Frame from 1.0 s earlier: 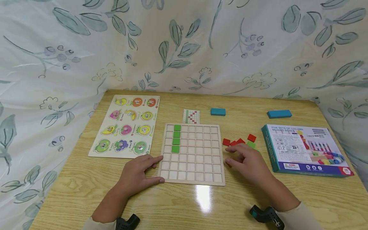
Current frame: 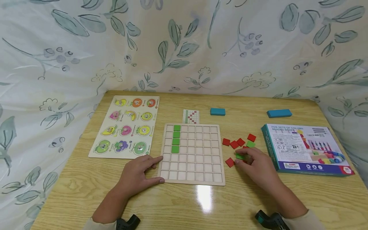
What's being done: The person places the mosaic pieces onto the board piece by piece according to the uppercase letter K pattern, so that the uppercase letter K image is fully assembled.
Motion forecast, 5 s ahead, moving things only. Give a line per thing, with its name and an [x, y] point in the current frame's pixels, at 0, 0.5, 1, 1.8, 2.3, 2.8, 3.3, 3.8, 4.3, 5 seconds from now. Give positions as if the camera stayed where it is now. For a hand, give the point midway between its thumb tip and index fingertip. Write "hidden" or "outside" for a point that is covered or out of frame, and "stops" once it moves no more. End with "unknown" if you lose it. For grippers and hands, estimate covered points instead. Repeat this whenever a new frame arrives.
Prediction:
green square tile: [240, 156] [240, 155] [240, 155] [226, 152] [209, 151] [191, 152] [178, 157] [175, 157] stops
right hand: [237, 157] [239, 156] [239, 157] [226, 153] [208, 153] [189, 155] [176, 159] [173, 159] [173, 159] [177, 160]

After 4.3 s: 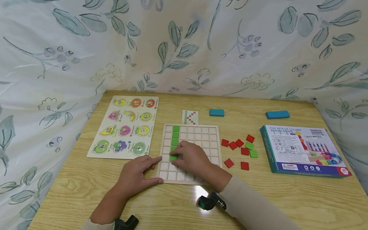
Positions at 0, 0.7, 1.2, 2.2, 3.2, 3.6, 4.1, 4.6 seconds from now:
right hand: [172, 160] [176, 160] [196, 163] [254, 156] [252, 157] [252, 157] [252, 157] [252, 154]

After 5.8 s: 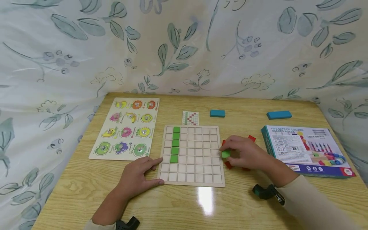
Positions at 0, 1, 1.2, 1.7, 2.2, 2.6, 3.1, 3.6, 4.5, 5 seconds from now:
green square tile: [225, 154] [194, 163] [186, 165] [174, 167] stops
right hand: [225, 156] [192, 166] [184, 168] [173, 169] [171, 170] [171, 170] [174, 168] [191, 165] [242, 148] [247, 145]

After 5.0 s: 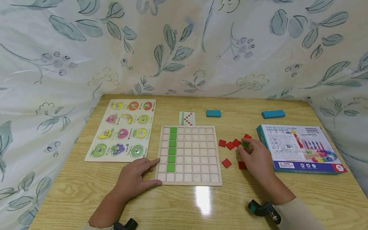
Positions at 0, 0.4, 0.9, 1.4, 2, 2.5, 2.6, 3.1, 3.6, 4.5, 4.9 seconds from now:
green square tile: [246, 145] [245, 142] [244, 142] [244, 143] [244, 143] [243, 143] [244, 142] [237, 142] [218, 152] [181, 171] [172, 176]
right hand: [243, 144] [245, 142] [243, 141] [247, 143] [247, 144] [246, 144] [246, 143] [239, 143] [219, 153] [181, 173] [172, 178]

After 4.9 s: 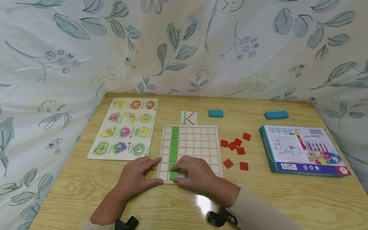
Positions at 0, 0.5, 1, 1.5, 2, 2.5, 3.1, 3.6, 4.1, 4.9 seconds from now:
red square tile: [244, 166] [244, 166] [244, 166] [244, 166] [244, 166] [244, 166] [244, 166] [243, 166] [237, 163] [219, 144]
right hand: [173, 177] [171, 178] [170, 179] [180, 181] [202, 172] [227, 170] [243, 166] [243, 168] [238, 163] [219, 146]

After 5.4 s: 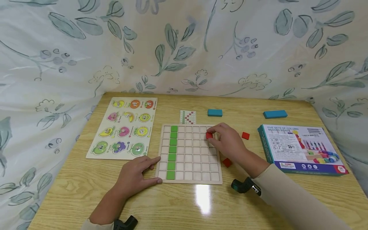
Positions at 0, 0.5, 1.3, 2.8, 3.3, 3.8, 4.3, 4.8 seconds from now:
red square tile: [209, 135] [203, 130] stops
red square tile: hidden hidden hidden [223, 142] [224, 143] [224, 140] [218, 137] [206, 135]
right hand: [209, 137] [204, 131] [204, 130] [223, 139] [224, 144] [225, 142] [219, 139] [206, 137]

